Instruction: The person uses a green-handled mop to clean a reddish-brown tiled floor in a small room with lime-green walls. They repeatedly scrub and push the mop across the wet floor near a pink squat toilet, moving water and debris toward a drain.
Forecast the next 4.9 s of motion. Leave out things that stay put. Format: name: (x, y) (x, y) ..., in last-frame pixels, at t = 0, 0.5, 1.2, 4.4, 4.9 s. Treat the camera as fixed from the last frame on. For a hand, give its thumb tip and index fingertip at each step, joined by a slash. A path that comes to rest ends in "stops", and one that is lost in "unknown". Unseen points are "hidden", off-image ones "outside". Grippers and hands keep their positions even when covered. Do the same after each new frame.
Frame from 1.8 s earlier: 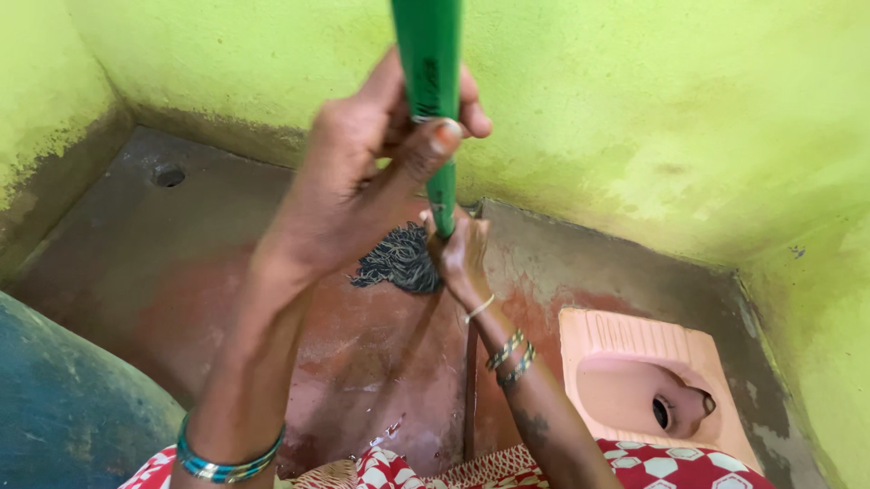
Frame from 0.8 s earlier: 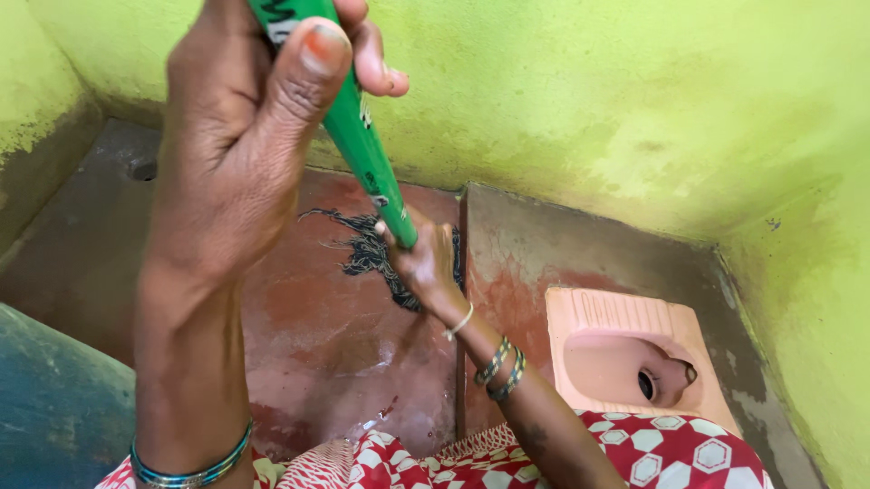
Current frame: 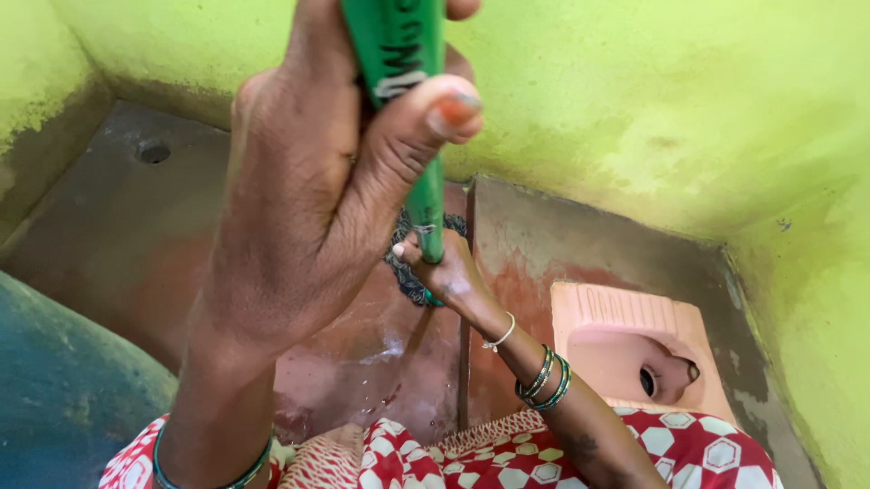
green-handled string mop: (428, 224) (482, 98) (379, 217) (519, 160) (622, 138)
left hand: (411, 141)/(402, 38) (505, 117)/(482, 70) (389, 47)/outside unknown
right hand: (399, 247)/(414, 258) (382, 183)/(392, 188) (350, 236)/(371, 249) (467, 178)/(483, 187) (554, 127)/(578, 146)

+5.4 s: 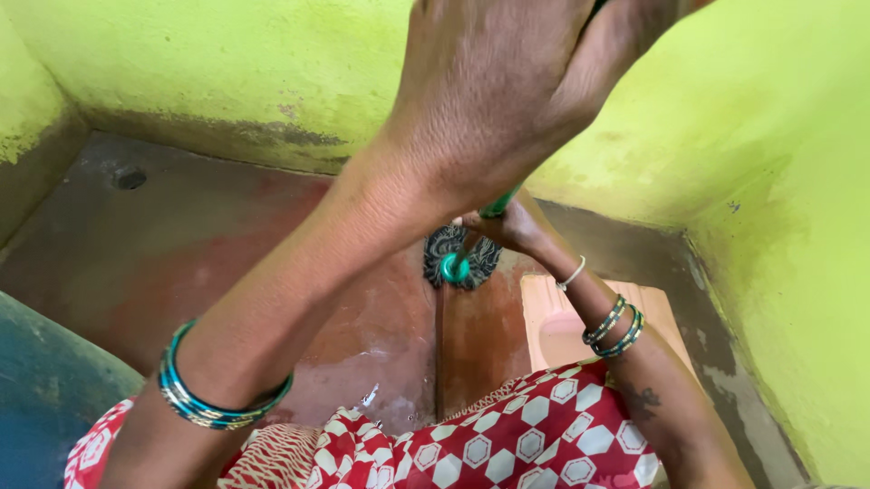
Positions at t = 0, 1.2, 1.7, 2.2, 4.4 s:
green-handled string mop: (495, 208) (499, 183) (609, 82) (502, 183) (489, 247)
left hand: (674, 6)/outside (597, 1)/(573, 5) (629, 90)/(605, 36) (623, 8)/outside (681, 43)/(647, 29)
right hand: (458, 217)/(465, 213) (455, 200)/(477, 213) (460, 175)/(485, 182) (458, 196)/(484, 200) (470, 188)/(473, 185)

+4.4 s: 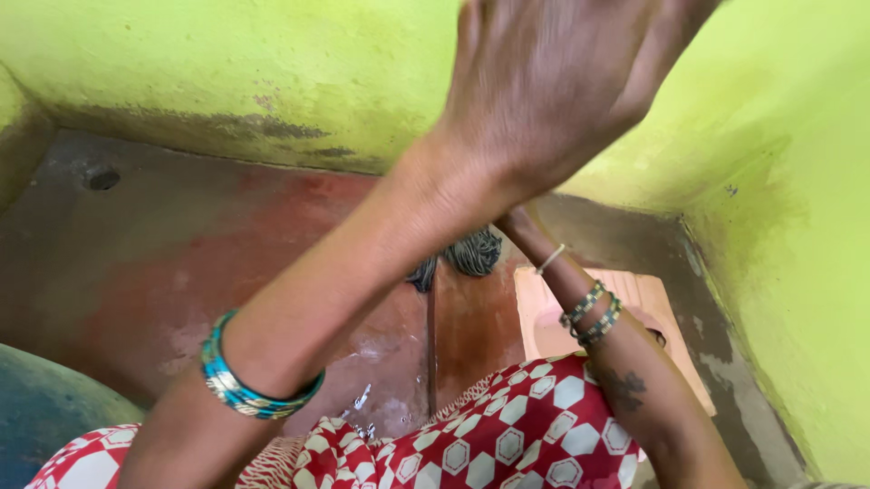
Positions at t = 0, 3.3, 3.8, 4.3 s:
green-handled string mop: (474, 250) (534, 189) (681, 90) (545, 181)
right hand: (455, 182)/(459, 179) (490, 197)/(515, 191) (492, 172)/(510, 171) (496, 186)/(513, 193)

